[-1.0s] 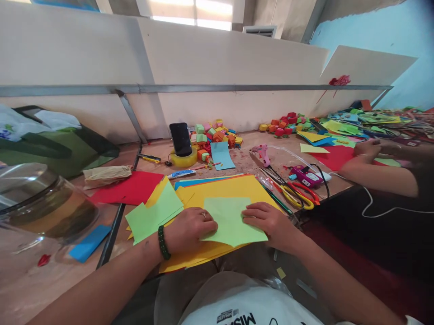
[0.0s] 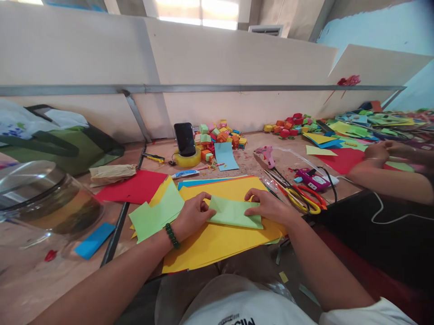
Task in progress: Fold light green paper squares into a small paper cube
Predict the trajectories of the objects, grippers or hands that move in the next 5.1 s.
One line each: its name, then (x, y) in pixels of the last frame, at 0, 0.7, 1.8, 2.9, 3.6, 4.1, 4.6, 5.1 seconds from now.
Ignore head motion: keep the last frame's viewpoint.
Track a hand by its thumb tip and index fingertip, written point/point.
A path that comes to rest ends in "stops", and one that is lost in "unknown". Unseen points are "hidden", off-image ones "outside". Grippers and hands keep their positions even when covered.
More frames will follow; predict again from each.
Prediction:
left hand: (213, 211)/(211, 202) (217, 210)/(212, 191) (213, 201)/(206, 213) (213, 204)/(209, 211) (212, 204)/(206, 211) (212, 205)/(209, 210) (209, 206)/(204, 213) (209, 207)/(203, 214)
right hand: (246, 212)/(247, 203) (245, 213)/(254, 215) (247, 203)/(250, 203) (253, 200)/(257, 199) (255, 199)/(256, 198) (256, 200)/(258, 200) (250, 200)/(254, 204) (250, 200)/(254, 196)

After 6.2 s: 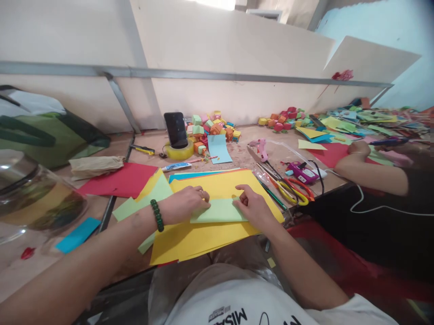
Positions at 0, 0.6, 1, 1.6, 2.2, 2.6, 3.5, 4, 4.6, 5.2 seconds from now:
light green paper square: (219, 211) (218, 208) (221, 212) (218, 213) (218, 213) (218, 213) (220, 218) (224, 223) (209, 211) (207, 197)
left hand: (195, 206)/(206, 212) (192, 218)/(215, 225) (189, 220)/(213, 227) (204, 242)/(202, 225) (211, 258)/(204, 228) (206, 255)/(194, 233) (201, 219)/(193, 208) (196, 197)/(196, 188) (197, 192)/(184, 202) (192, 184)/(192, 183)
right hand: (237, 201)/(234, 189) (226, 222)/(216, 230) (237, 230)/(238, 237) (247, 222)/(243, 231) (242, 227)/(242, 234) (249, 213)/(246, 224) (226, 216)/(228, 205) (217, 221)/(214, 200) (194, 201)/(208, 200) (201, 188)/(206, 188)

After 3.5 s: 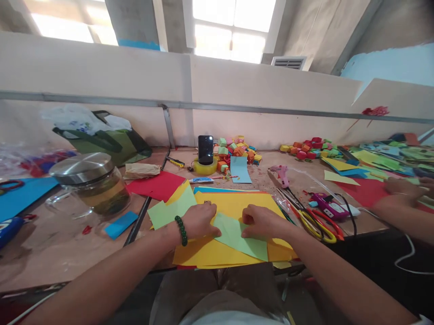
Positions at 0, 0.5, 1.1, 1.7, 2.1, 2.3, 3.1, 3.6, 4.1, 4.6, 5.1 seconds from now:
light green paper square: (237, 235) (241, 241) (229, 224) (228, 211) (222, 199) (223, 200) (224, 203) (234, 210) (237, 220) (235, 211) (235, 212)
left hand: (219, 232)/(213, 220) (217, 209)/(218, 201) (221, 204)/(208, 212) (218, 196)/(216, 196) (223, 202)/(216, 214) (221, 201)/(215, 212) (218, 203)/(213, 201) (211, 208)/(221, 209) (212, 223)/(228, 222) (216, 212)/(227, 194) (212, 223)/(212, 230)
right hand: (244, 234)/(246, 224) (234, 237)/(233, 216) (217, 212)/(228, 214) (224, 201)/(227, 203) (225, 195)/(233, 193) (226, 194)/(233, 196) (231, 197)/(233, 198) (260, 207)/(252, 211) (256, 237)/(246, 224) (255, 218)/(248, 200) (264, 230)/(255, 232)

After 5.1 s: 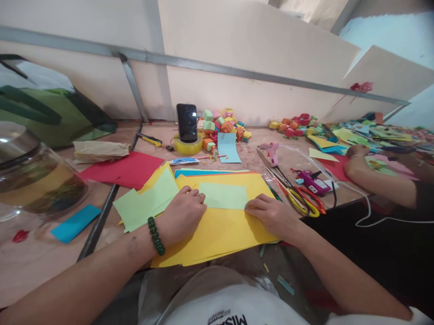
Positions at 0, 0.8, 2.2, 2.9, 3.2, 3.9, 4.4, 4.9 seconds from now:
light green paper square: (223, 196) (222, 194) (229, 200) (235, 203) (233, 202) (229, 206) (230, 196) (227, 195)
left hand: (197, 211)/(198, 218) (211, 211)/(225, 199) (222, 227)/(226, 211) (218, 235)/(206, 238) (218, 217)/(214, 199) (217, 255)/(230, 212) (209, 200)/(209, 178) (220, 219)/(220, 212)
right hand: (253, 212)/(244, 214) (240, 197)/(229, 191) (244, 212)/(235, 209) (269, 208)/(257, 211) (270, 205)/(260, 210) (262, 212)/(246, 210) (250, 202)/(251, 185) (247, 208)/(238, 208)

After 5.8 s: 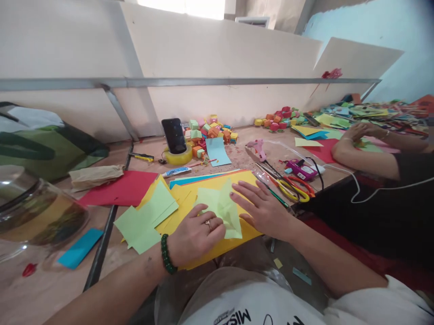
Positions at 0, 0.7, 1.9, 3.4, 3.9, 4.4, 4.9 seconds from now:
light green paper square: (220, 209) (221, 200) (220, 194) (214, 198) stops
left hand: (217, 226)/(219, 234) (197, 213)/(209, 211) (195, 204)/(197, 197) (217, 235)/(213, 240) (217, 238)/(215, 241) (220, 242)/(223, 234) (221, 245)/(223, 236)
right hand: (245, 208)/(228, 200) (246, 203)/(234, 203) (262, 200)/(251, 203) (226, 205)/(232, 203) (226, 205)/(231, 203) (227, 205)/(230, 201) (227, 217)/(225, 196)

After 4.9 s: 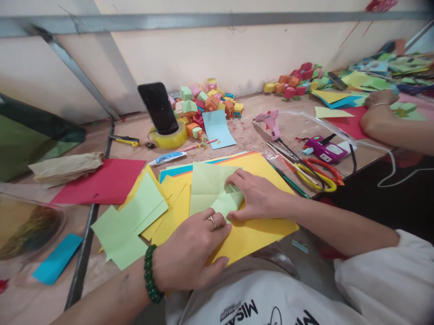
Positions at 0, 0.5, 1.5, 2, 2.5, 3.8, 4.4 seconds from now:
light green paper square: (215, 190) (219, 191) (216, 191) (216, 189) (212, 182) (215, 196) (209, 194)
left hand: (225, 256)/(228, 242) (224, 252)/(225, 242) (210, 224)/(213, 229) (212, 223)/(217, 217) (195, 206)/(205, 204) (208, 244)/(212, 245) (205, 243)/(207, 252)
right hand: (232, 214)/(229, 188) (250, 183)/(244, 178) (263, 194)/(238, 183) (246, 199)/(227, 187) (241, 195)/(237, 199) (245, 210)/(240, 216) (224, 202)/(229, 201)

